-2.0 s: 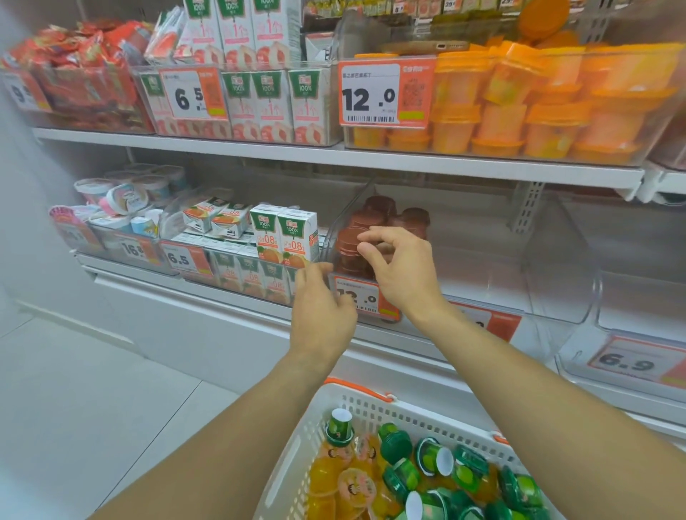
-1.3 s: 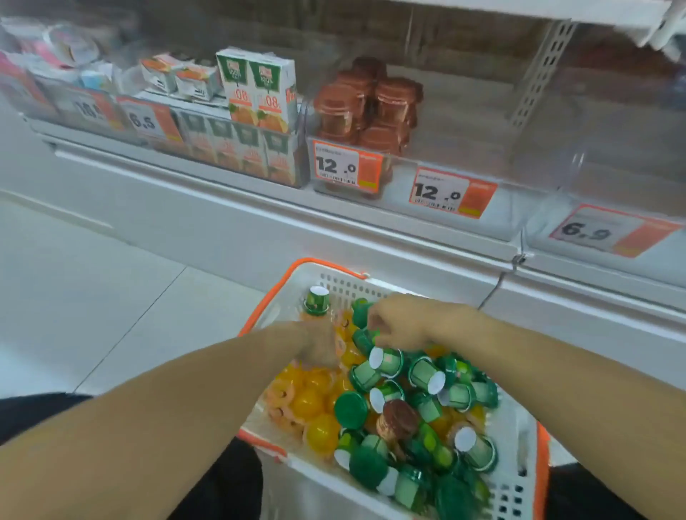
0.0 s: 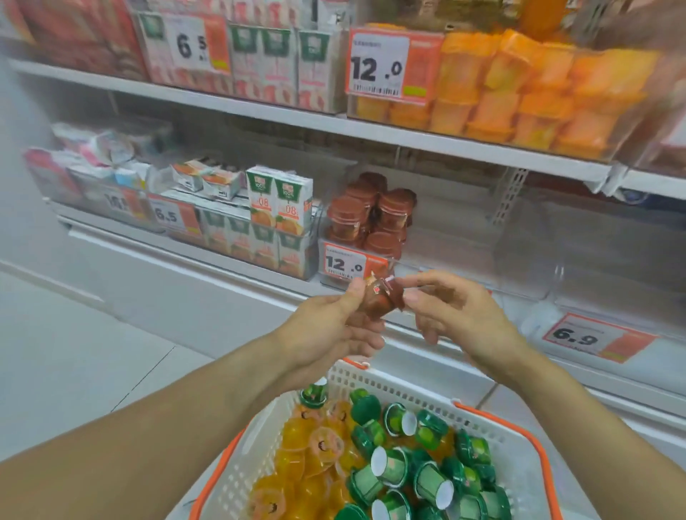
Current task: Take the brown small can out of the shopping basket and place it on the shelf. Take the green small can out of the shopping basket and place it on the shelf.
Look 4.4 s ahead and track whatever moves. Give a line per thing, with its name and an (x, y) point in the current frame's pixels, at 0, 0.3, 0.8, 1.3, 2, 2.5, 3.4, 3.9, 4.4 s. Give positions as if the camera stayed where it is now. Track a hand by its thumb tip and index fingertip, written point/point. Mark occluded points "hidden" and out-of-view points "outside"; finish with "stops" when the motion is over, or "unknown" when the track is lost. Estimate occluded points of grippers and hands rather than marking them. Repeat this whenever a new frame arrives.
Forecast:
brown small can: (382, 296) (386, 252) (379, 225) (382, 226) stops
green small can: (433, 486) hidden hidden hidden (437, 483) (434, 478) (483, 364) (512, 311) (468, 232)
green small can: (390, 465) (390, 465) hidden hidden (392, 461) (386, 430) (440, 409) (455, 354) (419, 294)
left hand: (360, 280)/(380, 314) (356, 258)/(381, 286) (345, 286)/(352, 287) (357, 303)/(364, 308) (396, 477)/(372, 437) (392, 422)/(370, 430) (445, 330)/(475, 408) (499, 312)/(478, 333) (426, 249)/(440, 285)
right hand: (405, 293)/(397, 286) (406, 237)/(406, 240) (377, 212)/(388, 210) (387, 220)/(391, 205) (437, 475)/(430, 462) (423, 477)/(432, 455) (486, 363)/(451, 350) (493, 307)/(492, 288) (473, 224)/(468, 222)

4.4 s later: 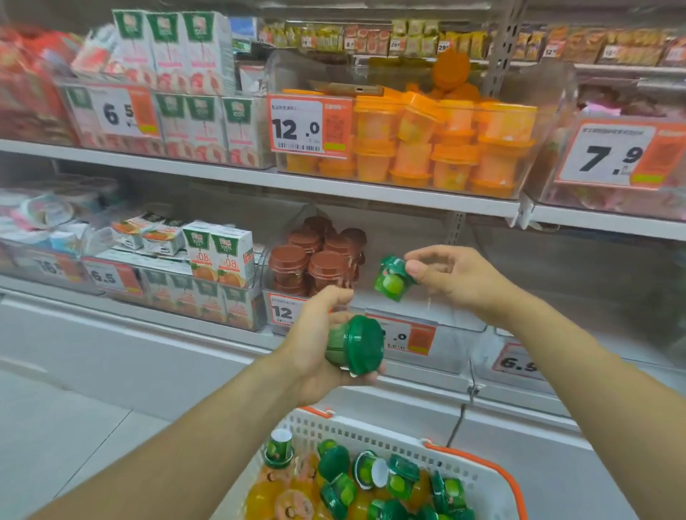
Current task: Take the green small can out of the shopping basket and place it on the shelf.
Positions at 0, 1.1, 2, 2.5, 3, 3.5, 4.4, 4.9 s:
green small can: (394, 278) (357, 326) stops
green small can: (355, 344) (303, 335) (356, 305) (385, 273) (365, 298) stops
green small can: (402, 476) (402, 476) (402, 476) (402, 476) (402, 476) (402, 476) (401, 473) (361, 406)
green small can: (339, 495) (339, 495) (339, 495) (339, 495) (339, 495) (339, 495) (336, 494) (303, 406)
left hand: (358, 297)/(379, 330) (298, 314)/(314, 323) (377, 319)/(348, 289) (343, 338)/(330, 322) (331, 377)/(314, 367) (336, 431)/(320, 438) (349, 499)/(324, 481) (303, 371)/(330, 395)
right hand: (405, 266)/(403, 263) (373, 320)/(366, 310) (370, 284)/(358, 291) (388, 266)/(387, 260) (368, 299)/(364, 288) (422, 313)/(413, 313) (396, 478)/(398, 452) (370, 405)/(371, 395)

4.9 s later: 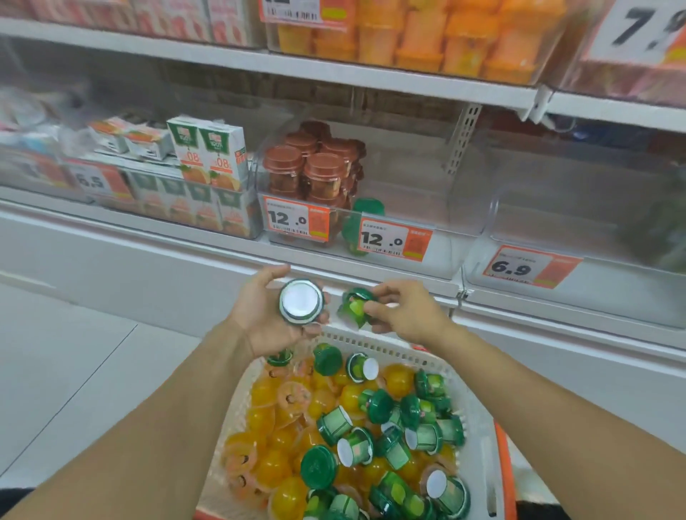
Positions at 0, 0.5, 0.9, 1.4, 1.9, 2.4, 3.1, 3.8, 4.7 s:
green small can: (357, 307) (380, 217) (373, 200) (365, 184) (378, 183) (369, 190) stops
green small can: (301, 301) (328, 275) (331, 250) (330, 249) (332, 259) (326, 265) (324, 257) (369, 199) (375, 176)
left hand: (301, 270)/(327, 292) (377, 231)/(378, 243) (370, 197)/(376, 214) (353, 193)/(361, 214) (324, 214)/(328, 231) (319, 215)/(324, 238) (316, 229)/(326, 232) (380, 208)/(380, 213) (361, 247)/(370, 254)
right hand: (365, 305)/(366, 297) (395, 215)/(395, 199) (399, 186)/(387, 193) (373, 155)/(369, 171) (372, 171)/(381, 172) (364, 191)/(373, 189) (348, 203)/(339, 189) (389, 184)/(386, 195) (373, 171)/(378, 168)

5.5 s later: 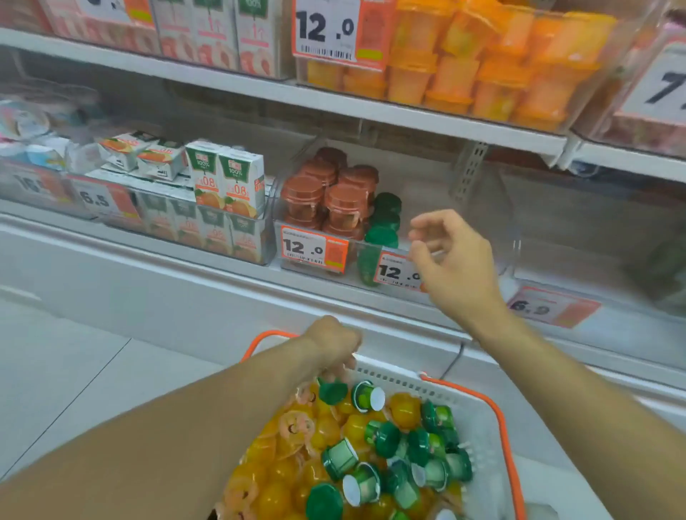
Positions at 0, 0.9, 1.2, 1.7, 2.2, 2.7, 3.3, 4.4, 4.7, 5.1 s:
green small can: (426, 446) (427, 444) (422, 439) (479, 294) (463, 262) (445, 264) (411, 246) (412, 261) (411, 268) (410, 277)
green small can: (340, 458) (346, 456) (349, 448) (440, 368) (445, 325) (419, 289) (388, 317) (387, 320) (389, 313) (391, 257)
left hand: (353, 342)/(350, 350) (351, 449)/(339, 444) (338, 431)/(342, 425) (455, 291)/(469, 345) (474, 273)/(457, 275) (459, 290)/(427, 251) (402, 281)/(372, 277) (392, 288)/(388, 296) (390, 282)/(395, 292) (386, 238)/(406, 244)
right hand: (418, 241)/(412, 226) (412, 447)/(425, 418) (417, 430)/(424, 439) (485, 270)/(463, 279) (472, 214)/(444, 235) (447, 241)/(426, 263) (400, 255)/(411, 239) (412, 267)/(423, 267) (414, 266)/(423, 268) (408, 265)/(392, 250)

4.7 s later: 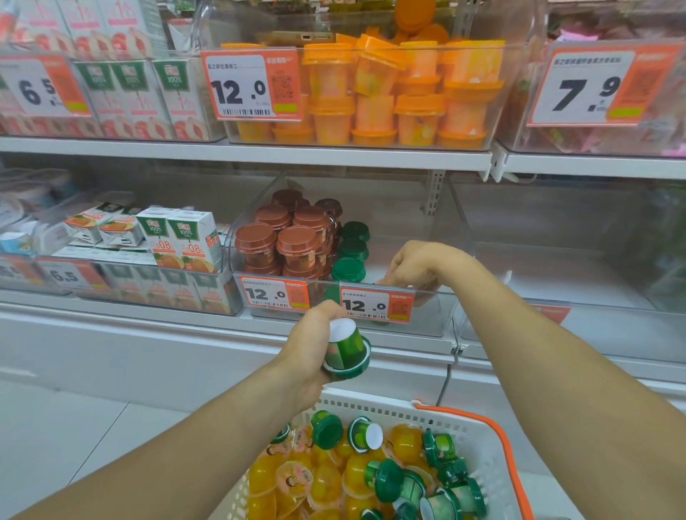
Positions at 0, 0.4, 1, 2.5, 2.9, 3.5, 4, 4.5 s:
green small can: (379, 293) (379, 302) (380, 316) (380, 316) (380, 316) (380, 316) (380, 316) hidden
green small can: (345, 348) (334, 294) (335, 258) (384, 275) stops
green small can: (366, 434) (366, 434) (366, 434) (366, 434) (366, 434) (361, 432) (353, 431) (367, 307)
green small can: (280, 434) (280, 434) (280, 434) (280, 434) (280, 434) (278, 413) (269, 413) (303, 382)
left hand: (346, 315)/(354, 324) (332, 273)/(353, 276) (330, 253)/(345, 261) (338, 340)/(348, 351) (307, 372)/(304, 384) (290, 407)/(268, 405) (277, 387)/(281, 408) (338, 306)/(356, 363)
right hand: (377, 291)/(390, 291) (353, 298)/(343, 283) (345, 262)/(325, 227) (374, 271)/(379, 265) (336, 299)/(344, 300) (359, 436)/(369, 412) (348, 431)/(358, 423) (385, 308)/(365, 282)

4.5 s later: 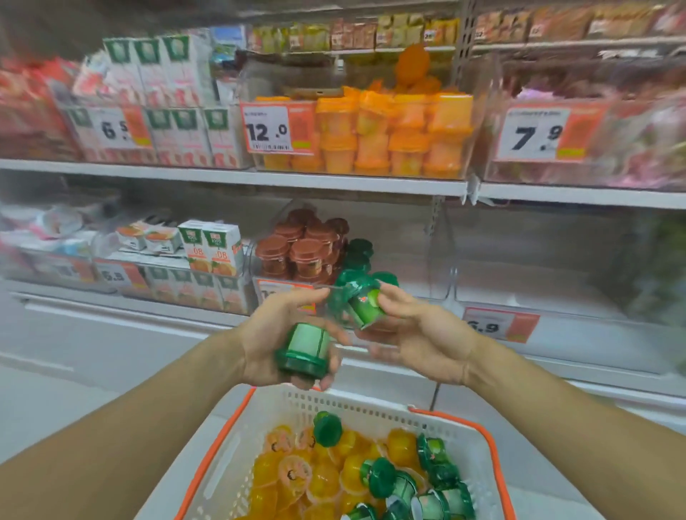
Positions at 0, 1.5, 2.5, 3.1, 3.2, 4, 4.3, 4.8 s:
green small can: (361, 303) (386, 255) hidden hidden hidden (384, 264) stops
green small can: (304, 352) (316, 322) (324, 304) (341, 275) (345, 270) (385, 251) stops
left hand: (336, 298)/(349, 346) (335, 288)/(354, 309) (317, 279)/(338, 295) (328, 260)/(355, 290) (323, 273)/(348, 301) (320, 302)/(344, 331) (321, 303)/(339, 333) (351, 419)/(338, 431)
right hand: (373, 301)/(361, 283) (388, 249)/(387, 243) (346, 250)/(347, 254) (347, 257)/(346, 258) (352, 253)/(355, 251) (378, 248)/(389, 252) (389, 239)/(385, 242) (370, 394)/(358, 388)

